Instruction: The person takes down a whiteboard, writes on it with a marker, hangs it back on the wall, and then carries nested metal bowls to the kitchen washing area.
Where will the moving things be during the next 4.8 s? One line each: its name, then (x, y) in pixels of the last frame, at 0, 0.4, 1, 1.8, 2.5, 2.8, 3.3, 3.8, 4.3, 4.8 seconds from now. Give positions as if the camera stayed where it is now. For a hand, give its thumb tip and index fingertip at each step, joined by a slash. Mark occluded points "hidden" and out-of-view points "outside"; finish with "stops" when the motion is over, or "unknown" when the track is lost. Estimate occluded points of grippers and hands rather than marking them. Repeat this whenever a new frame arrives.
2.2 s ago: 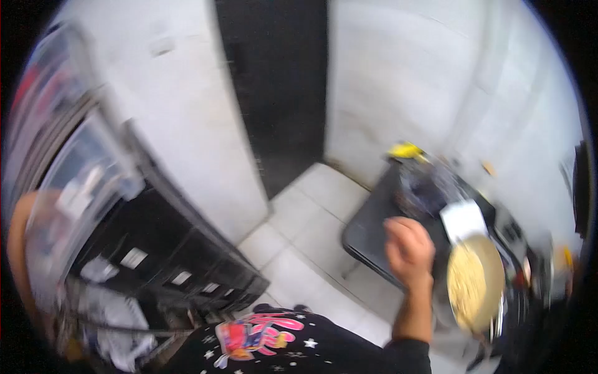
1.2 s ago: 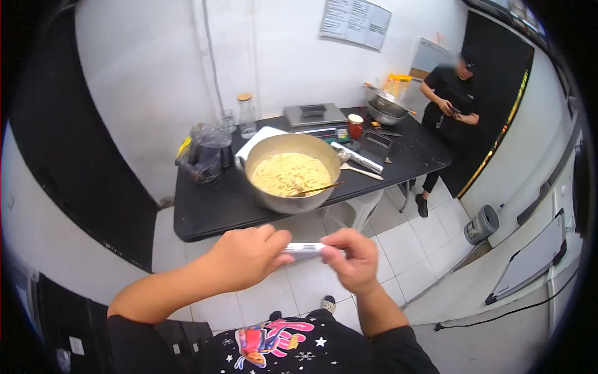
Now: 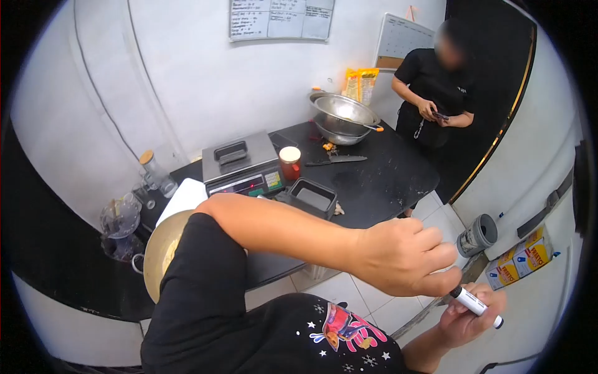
whiteboard with handwritten lists: (281, 18) (281, 18) (281, 18) (281, 18) (280, 17) (285, 13) (296, 8) (307, 2) (254, 24) (364, 99)
white marker pen: (476, 306) (485, 220) (464, 165) (448, 99) (401, 87) (393, 86) (409, 88) (427, 96) (466, 127) (480, 132)
black marker cap: (454, 291) (467, 216) (449, 167) (304, 53) (227, 24) (226, 26) (245, 25) (258, 16) (287, 50) (330, 113)
left hand: (432, 282)/(441, 269) (462, 220)/(454, 206) (451, 168)/(441, 171) (361, 96)/(360, 110) (228, 24)/(228, 29) (228, 26)/(231, 30) (248, 25)/(249, 28) (262, 15)/(261, 18) (238, 28)/(238, 30) (297, 112)/(293, 111)
right hand: (500, 310)/(483, 299) (493, 211)/(486, 219) (461, 159)/(462, 167) (456, 103)/(446, 96) (406, 85)/(399, 88) (397, 83)/(391, 88) (413, 85)/(405, 89) (431, 93)/(422, 96) (475, 127)/(466, 125) (487, 134)/(479, 128)

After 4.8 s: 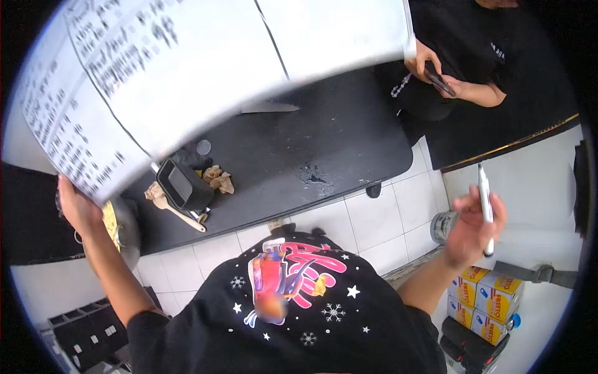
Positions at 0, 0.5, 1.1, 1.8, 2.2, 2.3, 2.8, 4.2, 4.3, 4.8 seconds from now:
whiteboard with handwritten lists: (201, 61) (302, 184) (314, 292) (347, 286) (344, 273) (346, 277) (343, 279) (364, 264) (367, 269) (361, 287)
white marker pen: (486, 208) (486, 213) (493, 268) (388, 240) (362, 250) (362, 250) (363, 251) (422, 207) (423, 208) (384, 245)
black marker cap: (99, 148) (169, 273) (180, 288) (193, 292) (194, 288) (193, 288) (193, 286) (186, 289) stops
left hand: (65, 174)/(72, 159) (174, 276)/(177, 265) (185, 294)/(190, 289) (201, 294)/(210, 290) (202, 291)/(210, 285) (202, 291)/(210, 287) (201, 289)/(210, 287) (195, 290)/(206, 285) stops
right hand: (493, 233)/(492, 195) (485, 214)/(487, 195) (491, 259)/(487, 250) (369, 233)/(378, 243) (345, 243)/(356, 252) (343, 245)/(354, 252) (346, 245)/(357, 252) (411, 195)/(415, 208) (412, 195)/(415, 209) (369, 236)/(378, 246)

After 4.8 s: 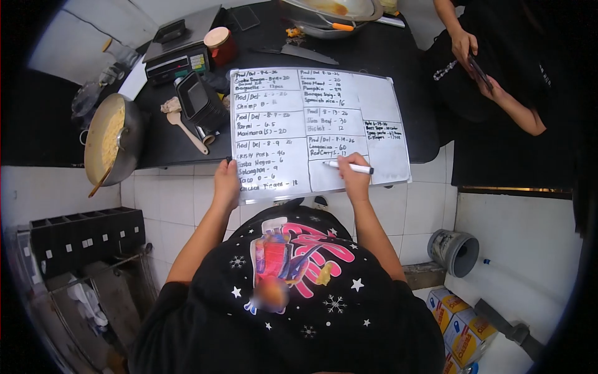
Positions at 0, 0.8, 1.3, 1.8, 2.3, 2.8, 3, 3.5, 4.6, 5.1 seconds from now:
white marker pen: (349, 166) (337, 166) (342, 166) (340, 166) (345, 166) (345, 167) (352, 168) (349, 167) (357, 168) (358, 168)
right hand: (342, 157)/(346, 166) (327, 159)/(332, 166) (330, 158)/(335, 166) (331, 157)/(336, 166) (335, 157)/(340, 167) (336, 158)/(341, 167) (342, 158)/(345, 167) (340, 158)/(344, 167) (348, 159)/(352, 169) (349, 159)/(353, 168)

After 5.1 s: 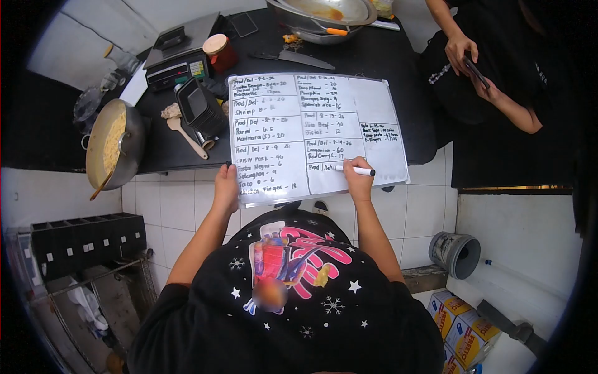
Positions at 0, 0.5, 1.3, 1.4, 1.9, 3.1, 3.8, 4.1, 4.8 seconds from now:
white marker pen: (354, 170) (357, 170) (365, 169) (364, 169) (366, 169) (370, 170) (374, 170) (376, 170) (347, 176)
right hand: (345, 162)/(349, 170) (350, 161)/(353, 170) (356, 161)/(359, 170) (357, 161)/(360, 171) (360, 160)/(363, 171) (366, 159)/(368, 170) (369, 160)/(370, 170) (370, 161)/(372, 170) (338, 167)/(344, 175)

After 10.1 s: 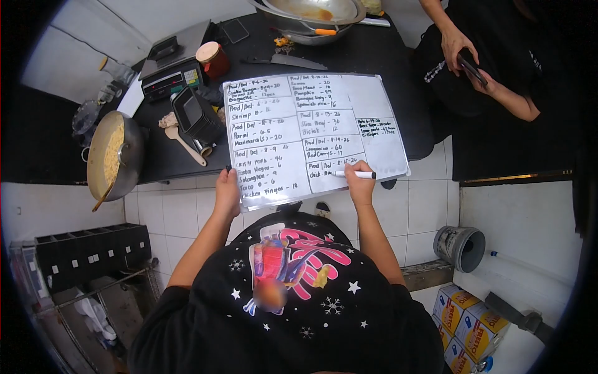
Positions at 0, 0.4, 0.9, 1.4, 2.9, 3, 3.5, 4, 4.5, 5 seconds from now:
whiteboard with handwritten lists: (316, 137) (315, 137) (316, 138) (316, 138) (316, 138) (316, 138) (316, 138) (317, 139) (300, 131) (294, 131)
white marker pen: (355, 174) (356, 173) (360, 173) (358, 174) (368, 173) (372, 172) (369, 172) (371, 173) (310, 139) (240, 137)
right hand: (347, 165)/(352, 175) (348, 165)/(354, 175) (351, 165)/(357, 175) (350, 165)/(355, 175) (361, 164)/(365, 174) (366, 162)/(369, 172) (363, 162)/(367, 172) (367, 162)/(370, 172) (300, 134)/(300, 136) (226, 137)/(235, 148)

